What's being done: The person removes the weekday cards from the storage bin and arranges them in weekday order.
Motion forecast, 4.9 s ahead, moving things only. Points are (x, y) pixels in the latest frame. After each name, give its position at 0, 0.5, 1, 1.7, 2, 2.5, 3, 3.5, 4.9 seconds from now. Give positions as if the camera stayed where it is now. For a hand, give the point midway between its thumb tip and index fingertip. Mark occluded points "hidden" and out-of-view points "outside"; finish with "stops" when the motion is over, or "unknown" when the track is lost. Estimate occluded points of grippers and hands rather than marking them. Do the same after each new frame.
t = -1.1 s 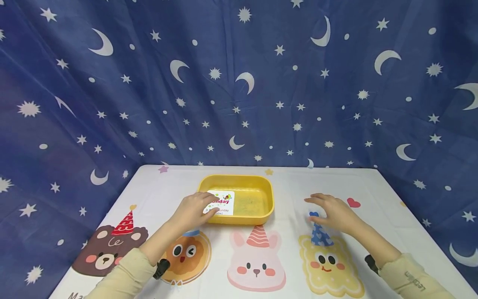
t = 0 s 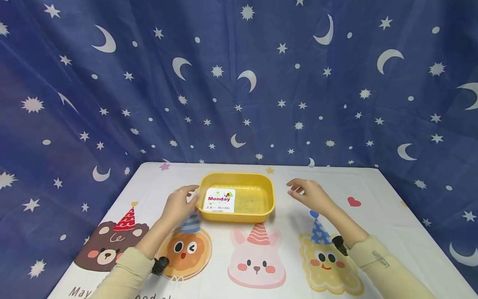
right hand: (287, 190) (267, 186) (247, 182) (228, 187) (226, 189) (228, 186) stops

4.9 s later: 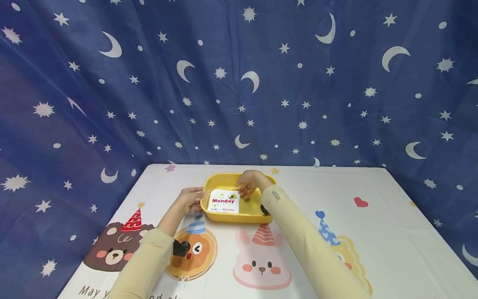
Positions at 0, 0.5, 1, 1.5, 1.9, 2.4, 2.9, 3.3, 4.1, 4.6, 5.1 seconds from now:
white Monday card: (224, 202) (224, 202) (224, 202) (223, 200) (224, 200) (226, 197) (230, 193) (235, 188) (247, 182) (269, 181) (292, 187)
right hand: (235, 187) (239, 190) (239, 199) (236, 197) (237, 196) (239, 192) (240, 188) (243, 184) (255, 175) (277, 174) (299, 179)

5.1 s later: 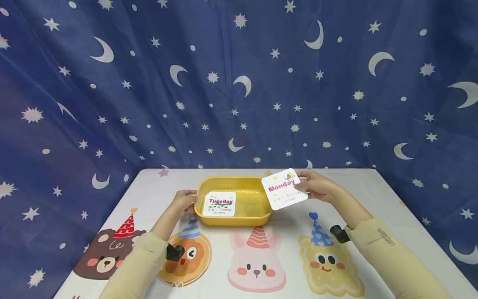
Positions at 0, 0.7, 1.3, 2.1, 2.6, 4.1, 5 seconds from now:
white Monday card: (285, 189) (297, 190) (288, 191) (287, 194) stops
right hand: (292, 181) (305, 187) (296, 187) (297, 190) (297, 192) (295, 181) (254, 172)

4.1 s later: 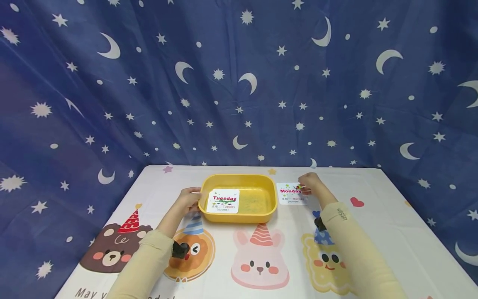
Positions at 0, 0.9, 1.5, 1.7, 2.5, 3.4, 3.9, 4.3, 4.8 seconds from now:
white Tuesday card: (223, 201) (223, 201) (223, 201) (223, 201) (223, 201) (222, 201) (222, 201) (225, 199) (229, 193)
right hand: (299, 180) (259, 170) (241, 176) (239, 177) (237, 188) (236, 193) (231, 194) (232, 189) (234, 185)

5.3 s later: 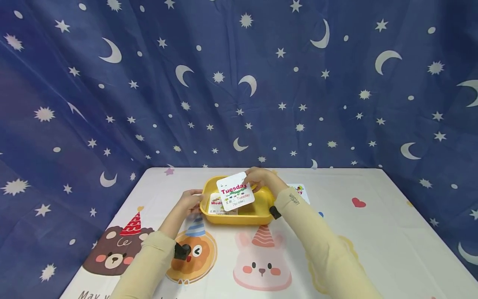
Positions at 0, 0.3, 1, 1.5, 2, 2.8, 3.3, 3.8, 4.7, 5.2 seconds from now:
white Tuesday card: (235, 191) (241, 190) (266, 185) (289, 189) (312, 190) (331, 195) (324, 192) stops
right hand: (240, 182) (244, 181) (271, 176) (295, 181) (319, 184) (341, 191) (334, 189) (332, 192) (336, 196) unknown

